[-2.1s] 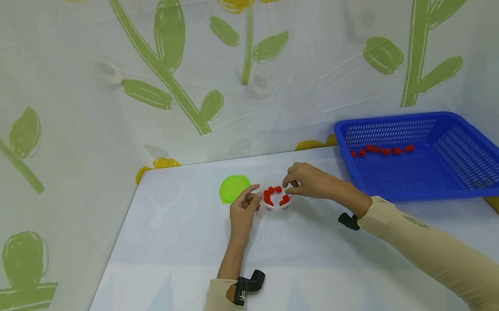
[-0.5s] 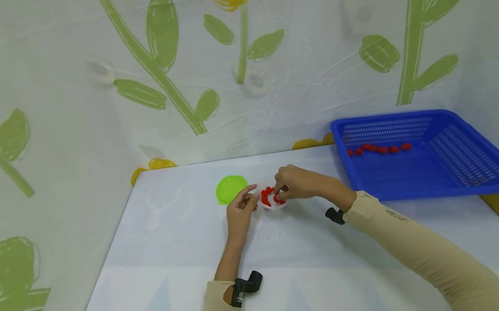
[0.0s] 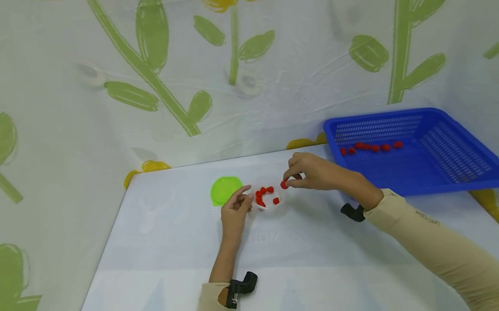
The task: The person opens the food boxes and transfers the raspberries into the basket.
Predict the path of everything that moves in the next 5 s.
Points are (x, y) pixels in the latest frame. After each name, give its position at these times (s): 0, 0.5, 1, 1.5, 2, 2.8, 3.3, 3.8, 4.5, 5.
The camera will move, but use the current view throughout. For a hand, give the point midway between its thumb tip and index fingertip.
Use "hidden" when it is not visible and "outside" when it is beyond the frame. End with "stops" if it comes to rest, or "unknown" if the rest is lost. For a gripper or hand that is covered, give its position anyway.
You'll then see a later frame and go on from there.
red raspberry: (284, 185) (309, 166) (334, 150) (348, 144) (353, 143) (352, 148) (353, 154) (352, 160) stops
right hand: (285, 187) (313, 167) (339, 152) (353, 146) (356, 143) (352, 148) (353, 156) (350, 159) (348, 148) (324, 159)

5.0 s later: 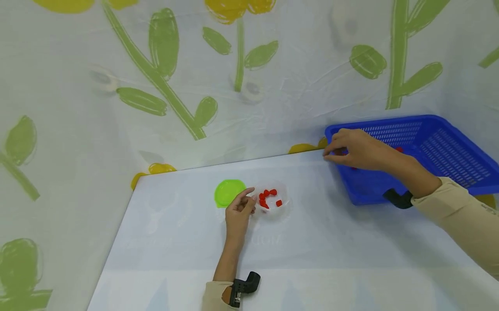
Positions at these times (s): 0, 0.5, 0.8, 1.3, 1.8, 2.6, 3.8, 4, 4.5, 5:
red raspberry: (278, 203) (278, 203) (278, 203) (278, 203) (278, 203) (278, 205) (308, 170) (320, 162) (342, 148) (358, 145)
right hand: (325, 161) (303, 169) (291, 180) (281, 194) (275, 202) (277, 207) (310, 173) (323, 165) (347, 151) (363, 146)

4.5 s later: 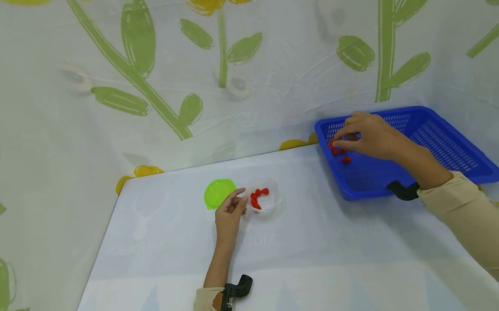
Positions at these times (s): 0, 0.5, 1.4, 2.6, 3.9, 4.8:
red raspberry: (331, 144) (348, 140) (357, 138) (354, 153) (352, 158) (352, 158)
right hand: (337, 147) (352, 141) (360, 138) (356, 152) (351, 148) (336, 153)

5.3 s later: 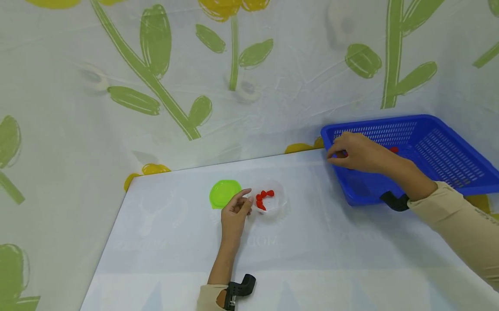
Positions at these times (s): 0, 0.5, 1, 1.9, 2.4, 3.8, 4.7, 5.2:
red raspberry: (271, 194) (271, 194) (271, 194) (271, 194) (271, 194) (270, 191) (283, 179) (305, 169)
right hand: (328, 163) (312, 174) (299, 181) (278, 194) (271, 193) (267, 194) (282, 184) (306, 174)

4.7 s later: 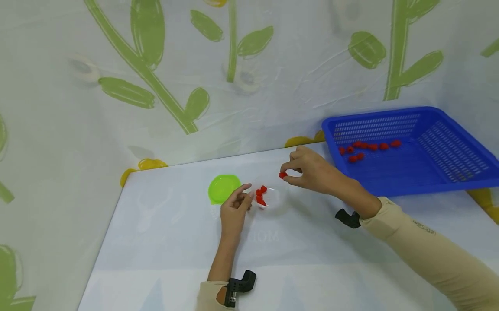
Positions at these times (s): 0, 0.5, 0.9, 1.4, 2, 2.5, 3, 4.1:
red raspberry: (283, 175) (307, 164) (326, 155) (348, 145) (370, 135) (375, 134) (376, 134) (368, 147)
right hand: (282, 179) (307, 169) (326, 161) (351, 149) (371, 140) (376, 139) (376, 137) (369, 150)

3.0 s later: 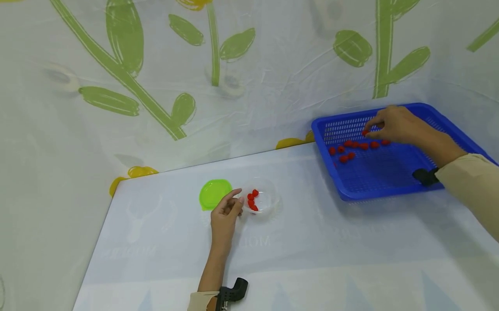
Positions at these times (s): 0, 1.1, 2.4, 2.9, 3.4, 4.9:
red raspberry: (365, 133) (359, 147) (355, 157) stops
right hand: (366, 136) (359, 150) (353, 144) (330, 150) (298, 167) (258, 195)

